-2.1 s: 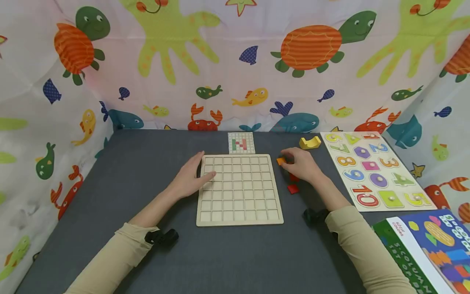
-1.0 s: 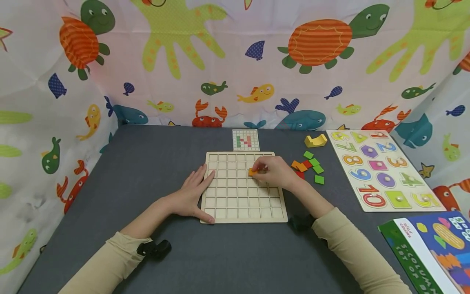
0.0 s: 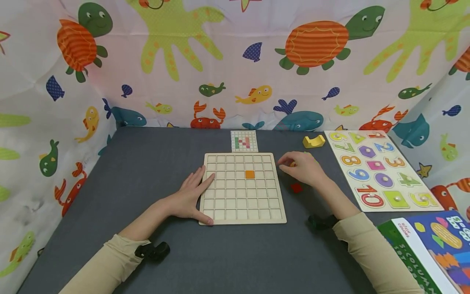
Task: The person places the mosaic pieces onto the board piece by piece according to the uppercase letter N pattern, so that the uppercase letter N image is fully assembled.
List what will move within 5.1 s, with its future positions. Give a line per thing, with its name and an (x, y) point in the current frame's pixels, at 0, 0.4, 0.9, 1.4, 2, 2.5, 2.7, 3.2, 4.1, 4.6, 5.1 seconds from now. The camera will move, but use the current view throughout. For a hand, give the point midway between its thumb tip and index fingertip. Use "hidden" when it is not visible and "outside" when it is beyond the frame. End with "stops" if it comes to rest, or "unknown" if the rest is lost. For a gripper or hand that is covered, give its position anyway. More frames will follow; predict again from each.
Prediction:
orange square tile: (294, 165) (294, 165) (289, 165) (264, 176) (251, 184) stops
orange square tile: (299, 167) (299, 167) (299, 167) (299, 167) (299, 167) (299, 167) (299, 167) (297, 168) (290, 167) (264, 183) (251, 193)
right hand: (280, 165) (296, 166) (290, 165) (265, 177) (251, 185) (252, 185) (258, 181) (297, 169) (290, 168) (266, 183) (253, 193)

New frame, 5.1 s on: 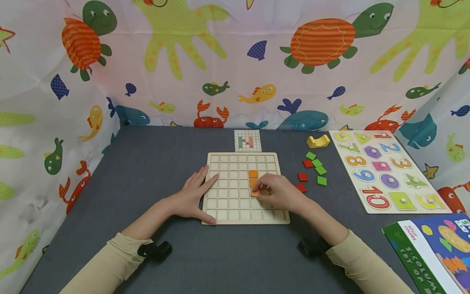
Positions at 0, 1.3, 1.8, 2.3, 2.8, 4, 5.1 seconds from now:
red square tile: (300, 188) (299, 188) (292, 188) (263, 197) (256, 202) stops
red square tile: (303, 176) (303, 176) (303, 176) (303, 176) (303, 176) (301, 176) (256, 184)
right hand: (257, 194) (299, 187) (292, 188) (266, 199) (258, 204) (303, 175) (259, 184)

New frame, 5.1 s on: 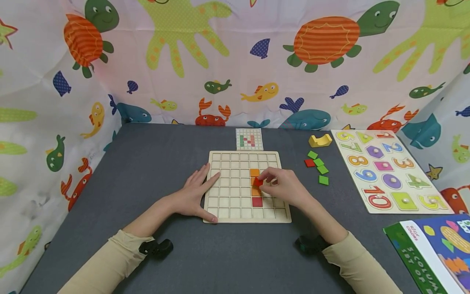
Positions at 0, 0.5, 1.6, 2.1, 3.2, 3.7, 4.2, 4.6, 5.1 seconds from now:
red square tile: (258, 183) (245, 190) stops
red square tile: (310, 163) (310, 163) (310, 163) (306, 163) (264, 171) (238, 181) stops
right hand: (261, 183) (248, 193) (299, 163) (306, 163) (265, 172) (239, 181) (236, 183) (249, 174) (294, 156)

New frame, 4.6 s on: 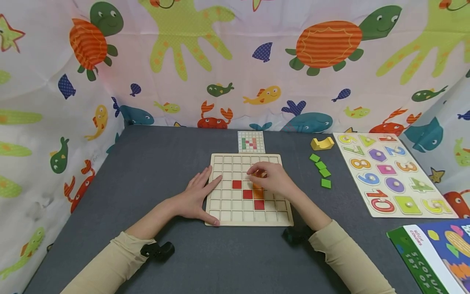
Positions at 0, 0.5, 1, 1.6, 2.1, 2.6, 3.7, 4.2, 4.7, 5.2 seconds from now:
green square tile: (314, 158) (312, 158) (310, 159) (297, 160) (262, 168) (235, 175) (227, 175) stops
green square tile: (320, 165) (320, 165) (320, 165) (320, 165) (320, 165) (320, 165) (320, 165) (312, 166) (305, 167) (299, 169)
right hand: (251, 176) (296, 159) (310, 157) (298, 158) (262, 167) (235, 175) (250, 170) (304, 161) (302, 164) (299, 167)

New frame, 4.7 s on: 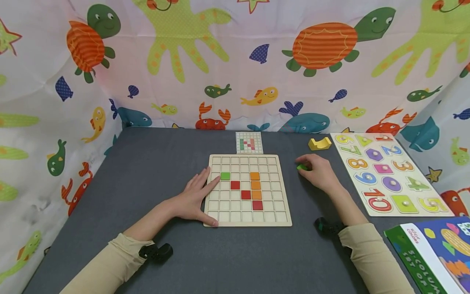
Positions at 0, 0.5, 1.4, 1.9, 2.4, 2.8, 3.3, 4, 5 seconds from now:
green square tile: (303, 167) (296, 169) (245, 181) (245, 183) (245, 185) (245, 185) (236, 182) (224, 185) (225, 185)
right hand: (300, 165) (296, 167) (249, 179) (246, 183) (243, 185) (244, 184) (236, 177) (225, 183) (249, 174)

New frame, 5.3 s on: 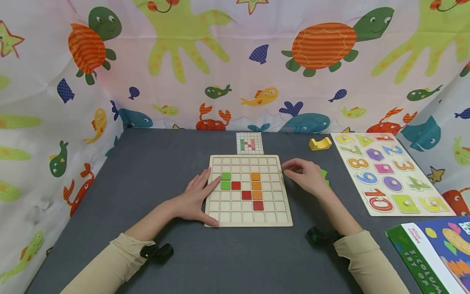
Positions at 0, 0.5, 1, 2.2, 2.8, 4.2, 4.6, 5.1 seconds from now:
green square tile: (324, 172) (322, 172) (308, 173) (246, 184) (226, 195) stops
right hand: (285, 168) (318, 170) (308, 172) (247, 185) (230, 197) (294, 180) (321, 179) (318, 180)

